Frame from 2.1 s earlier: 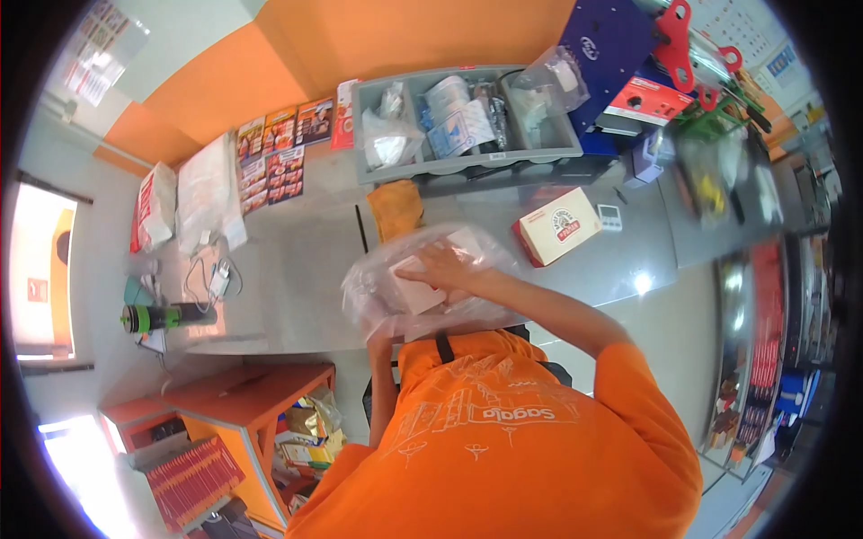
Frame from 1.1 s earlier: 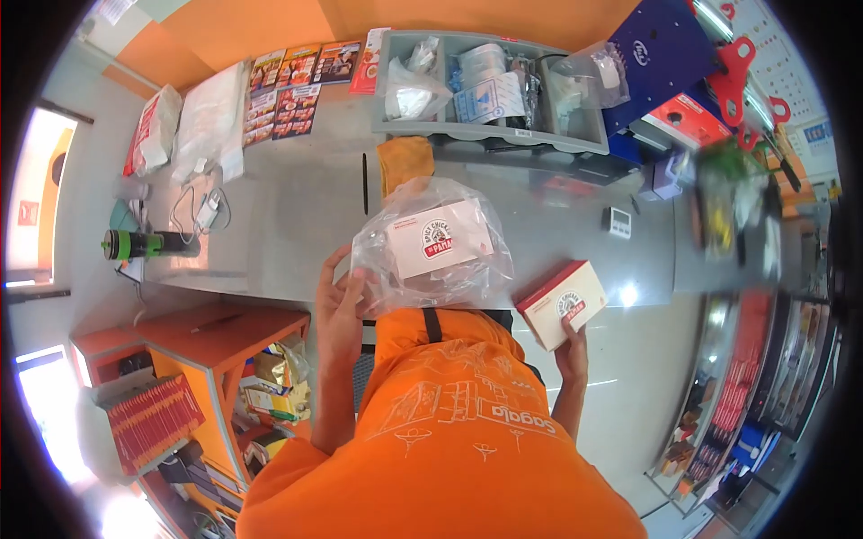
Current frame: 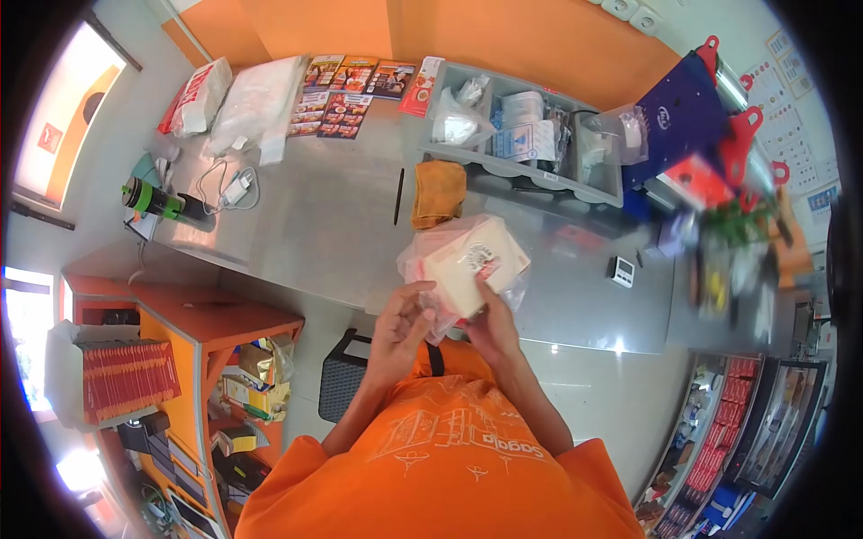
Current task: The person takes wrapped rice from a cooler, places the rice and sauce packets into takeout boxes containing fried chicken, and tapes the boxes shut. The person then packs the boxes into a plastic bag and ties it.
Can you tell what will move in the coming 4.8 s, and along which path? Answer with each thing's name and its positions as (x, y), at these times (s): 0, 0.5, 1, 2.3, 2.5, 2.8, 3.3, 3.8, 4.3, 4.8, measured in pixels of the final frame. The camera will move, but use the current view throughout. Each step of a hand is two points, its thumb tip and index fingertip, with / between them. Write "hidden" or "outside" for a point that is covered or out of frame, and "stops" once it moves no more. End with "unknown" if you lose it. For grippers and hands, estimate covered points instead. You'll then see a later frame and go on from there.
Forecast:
clear plastic bag: (452, 269) (458, 282) (461, 266) (456, 241) (475, 243) (460, 247) (452, 250) (436, 260) (444, 258) (435, 271)
left hand: (433, 313)/(432, 286) (422, 316)/(420, 291) (416, 292)/(390, 235) (414, 265)/(327, 193) (464, 287)/(419, 200) (467, 241)/(469, 217) (428, 204)/(441, 208) (493, 288)/(505, 234) (486, 222)/(496, 229) (482, 245)/(491, 222)
right hand: (481, 278)/(470, 270) (458, 273)/(453, 268) (516, 283)/(524, 235) (552, 225)/(550, 214) (542, 216)/(537, 212) (505, 226)/(503, 219) (504, 219)/(494, 233) (466, 250)/(462, 237) (508, 229)/(510, 223) (475, 234)/(480, 215)

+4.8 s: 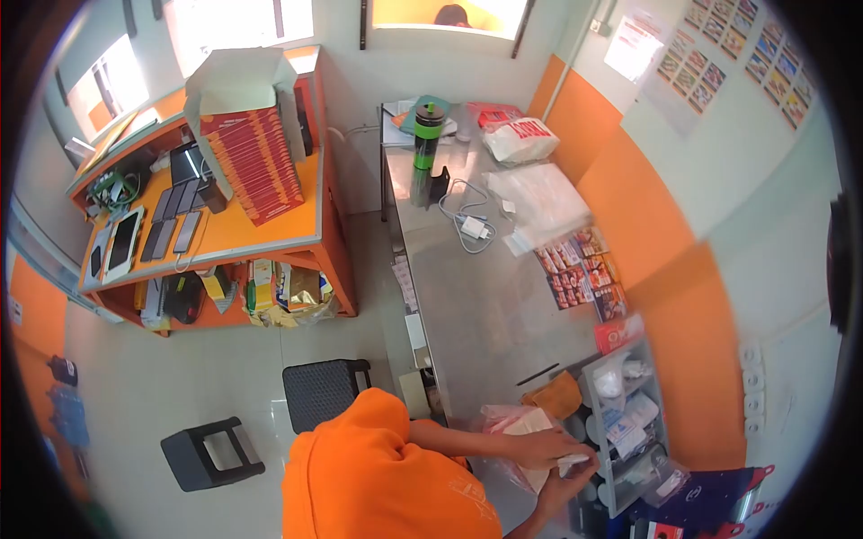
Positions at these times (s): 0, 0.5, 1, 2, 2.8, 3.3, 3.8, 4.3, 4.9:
clear plastic bag: (527, 446) (525, 446) (525, 449) (521, 449) (522, 448) (520, 449) (522, 447) (505, 453) (409, 531)
cream and red takeout box: (530, 446) (530, 446) (530, 446) (530, 446) (530, 446) (530, 446) (530, 446) (515, 450) (428, 517)
left hand: (565, 464)/(585, 460) (565, 449)/(579, 440) (542, 435)/(541, 429) (547, 456)/(549, 448) (560, 458)/(562, 446) (556, 460)/(559, 450) (556, 455)/(553, 450) (554, 470)/(561, 460) outside/(444, 533)
right hand: (567, 455)/(583, 450) (572, 451)/(573, 442) (582, 465)/(589, 462) (577, 452)/(577, 447) (583, 458)/(585, 449) (563, 461)/(574, 452) (581, 456)/(581, 457) (548, 468)/(570, 448) (462, 536)/(461, 523)

